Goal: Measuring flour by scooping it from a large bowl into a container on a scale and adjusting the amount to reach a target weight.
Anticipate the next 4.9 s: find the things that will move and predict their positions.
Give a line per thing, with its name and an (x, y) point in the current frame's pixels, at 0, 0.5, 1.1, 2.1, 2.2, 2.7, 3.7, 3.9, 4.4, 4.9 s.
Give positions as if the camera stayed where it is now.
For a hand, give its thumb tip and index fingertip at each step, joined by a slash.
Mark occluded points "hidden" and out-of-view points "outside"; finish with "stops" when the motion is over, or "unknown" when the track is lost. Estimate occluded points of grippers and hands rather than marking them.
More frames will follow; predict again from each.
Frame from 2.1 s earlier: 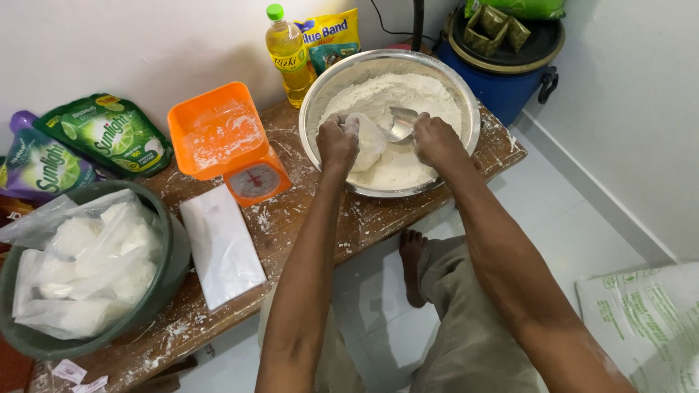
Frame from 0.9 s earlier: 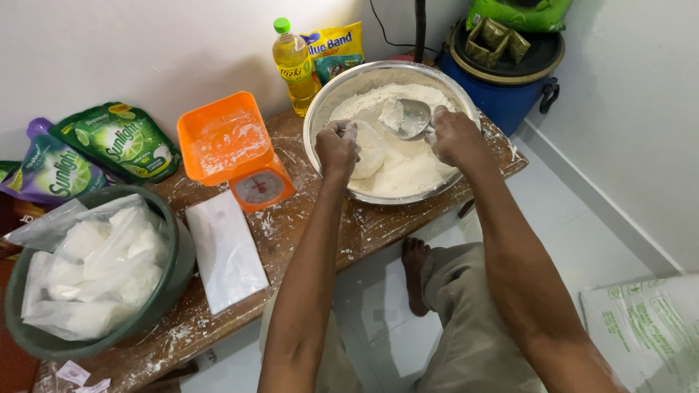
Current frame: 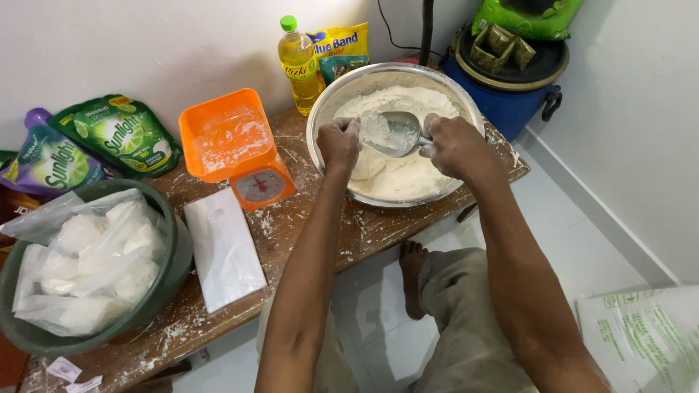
metal flour scoop: (401, 134) (392, 141) (403, 122) (406, 158) (406, 159) (400, 160) (385, 163) stops
clear plastic bag of flour: (369, 153) (370, 158) (371, 153) (368, 141) (370, 142) (376, 144) (364, 123) (350, 114) (277, 100) (198, 104)
left hand: (359, 119)/(359, 122) (365, 123)/(364, 123) (361, 126)/(363, 125) (358, 108)/(361, 109) (360, 109)/(362, 111) (365, 107)/(366, 110) (342, 93)/(349, 102) (326, 80)/(331, 93) (227, 57)/(243, 67) (134, 57)/(150, 66)
right hand: (425, 149)/(428, 144) (425, 147)/(422, 150) (442, 134)/(435, 132) (434, 153)/(433, 155) (432, 153)/(432, 153) (383, 143)/(390, 148) (378, 107)/(379, 118) (363, 93)/(364, 107) (285, 69)/(293, 90) (201, 67)/(208, 81)

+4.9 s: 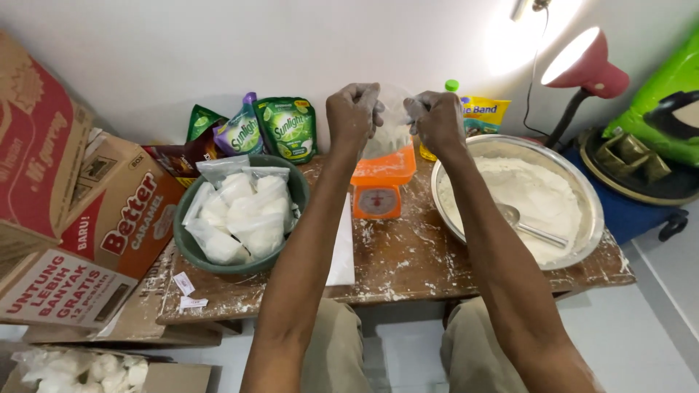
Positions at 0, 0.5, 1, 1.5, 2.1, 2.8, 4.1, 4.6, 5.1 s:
clear plastic bag of flour: (391, 126) (378, 139) (378, 138) (377, 141) (377, 141) (377, 141) (381, 139) (399, 131) (462, 152)
left hand: (377, 85)/(379, 93) (365, 108)/(369, 115) (371, 108)/(367, 127) (333, 129)/(344, 150) (306, 164)/(317, 176) (312, 161)/(323, 167) (371, 114)/(373, 121) (384, 102)/(391, 106) (453, 126)/(445, 137)
right hand: (406, 102)/(405, 112) (392, 123)/(392, 135) (389, 121)/(392, 140) (404, 118)/(405, 134) (453, 154)/(445, 161) (449, 159)/(443, 161) (394, 128)/(390, 142) (412, 114)/(415, 137) (481, 134)/(474, 146)

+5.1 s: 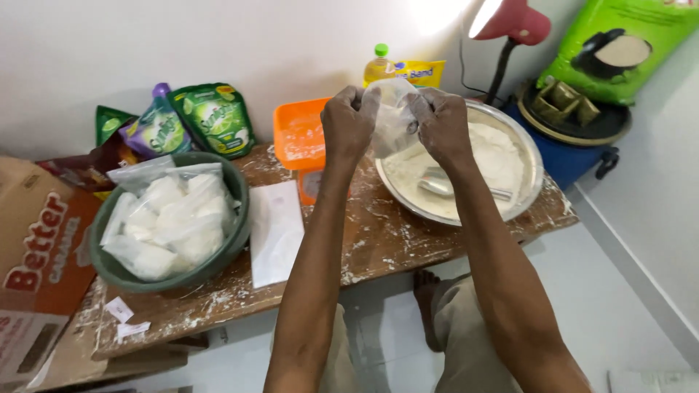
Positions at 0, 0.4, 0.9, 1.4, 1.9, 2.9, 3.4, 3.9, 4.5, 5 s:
metal flour scoop: (442, 183) (442, 183) (442, 183) (449, 181) (463, 186) (445, 168) (469, 166) (477, 155) (455, 166) (450, 160)
clear plastic bag of flour: (392, 118) (430, 160) (439, 176) (428, 166) (431, 175) (424, 174) (424, 179) stops
left hand: (377, 89)/(372, 104) (427, 137)/(425, 134) (442, 149)/(437, 152) (426, 139)/(426, 147) (427, 146)/(426, 154) (423, 148)/(421, 156) (423, 147)/(421, 155) (423, 146)/(422, 152) (426, 153)/(427, 158) (423, 154)/(424, 158)
right hand: (407, 94)/(402, 108) (443, 136)/(437, 143) (465, 158)/(456, 149) (474, 181)/(470, 186) (487, 196)/(478, 196) (454, 191)/(455, 191) (493, 189)/(492, 189) (504, 178)/(499, 178) (486, 174)/(483, 187) (480, 166)/(476, 180)

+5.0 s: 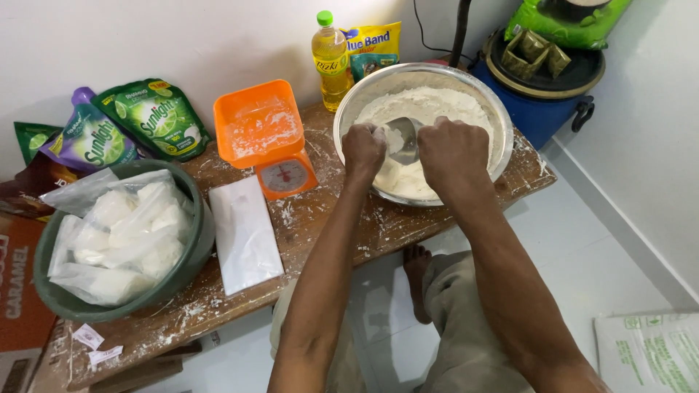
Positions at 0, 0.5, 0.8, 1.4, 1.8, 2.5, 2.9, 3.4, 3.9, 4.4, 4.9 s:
metal flour scoop: (404, 141) (413, 132) (431, 147) (430, 158) (418, 160) stops
clear plastic bag of flour: (389, 162) (389, 158) (394, 148) (400, 144) (401, 149) (406, 138) (397, 127) (370, 96) (246, 74) (239, 105) (242, 105)
left hand: (384, 132)/(387, 136) (380, 133)/(382, 136) (383, 125)/(387, 128) (394, 109)/(397, 109) (402, 110)/(405, 108) (391, 116)/(390, 123) (390, 90)/(392, 102) (356, 43)/(356, 50) (199, 9)/(212, 18) (211, 72)/(218, 77) (212, 71)/(214, 83)
right hand: (439, 142)/(436, 157) (454, 145)/(448, 150) (465, 148)/(459, 154) (464, 151)/(460, 156) (407, 124)/(417, 130) (421, 111)/(417, 123) (420, 114)/(421, 124) (387, 81)/(390, 101) (256, 38)/(260, 57) (257, 87)/(256, 98) (245, 87)/(267, 98)

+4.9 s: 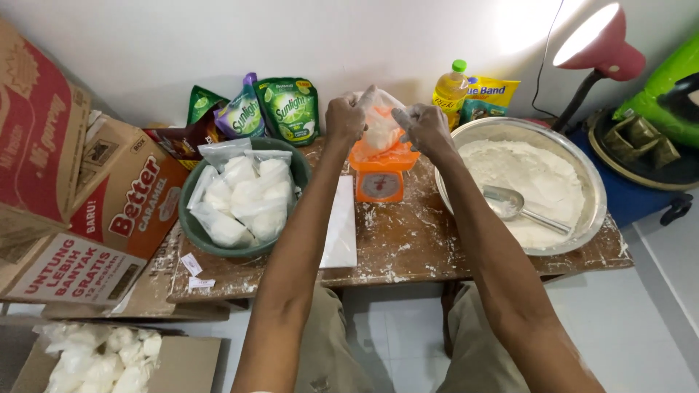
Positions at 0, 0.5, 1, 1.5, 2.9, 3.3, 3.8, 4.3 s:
metal flour scoop: (508, 204) (508, 204) (508, 204) (508, 204) (508, 204) (509, 205) (504, 203) (500, 190)
clear plastic bag of flour: (380, 122) (382, 125) (382, 125) (382, 125) (489, 147) (492, 181) (482, 192) (481, 187)
left hand: (373, 92)/(365, 99) (318, 134)/(328, 145) (310, 197)/(315, 199) (356, 135)/(345, 129) (495, 108)/(486, 113) (498, 150)/(491, 158) (485, 164)/(481, 170) (473, 168)/(470, 183)
right hand: (393, 111)/(402, 122) (447, 130)/(449, 127) (453, 188)/(451, 186) (427, 134)/(424, 130) (504, 118)/(501, 123) (531, 203)/(535, 198) (520, 216)/(520, 219) (515, 199)/(509, 208)

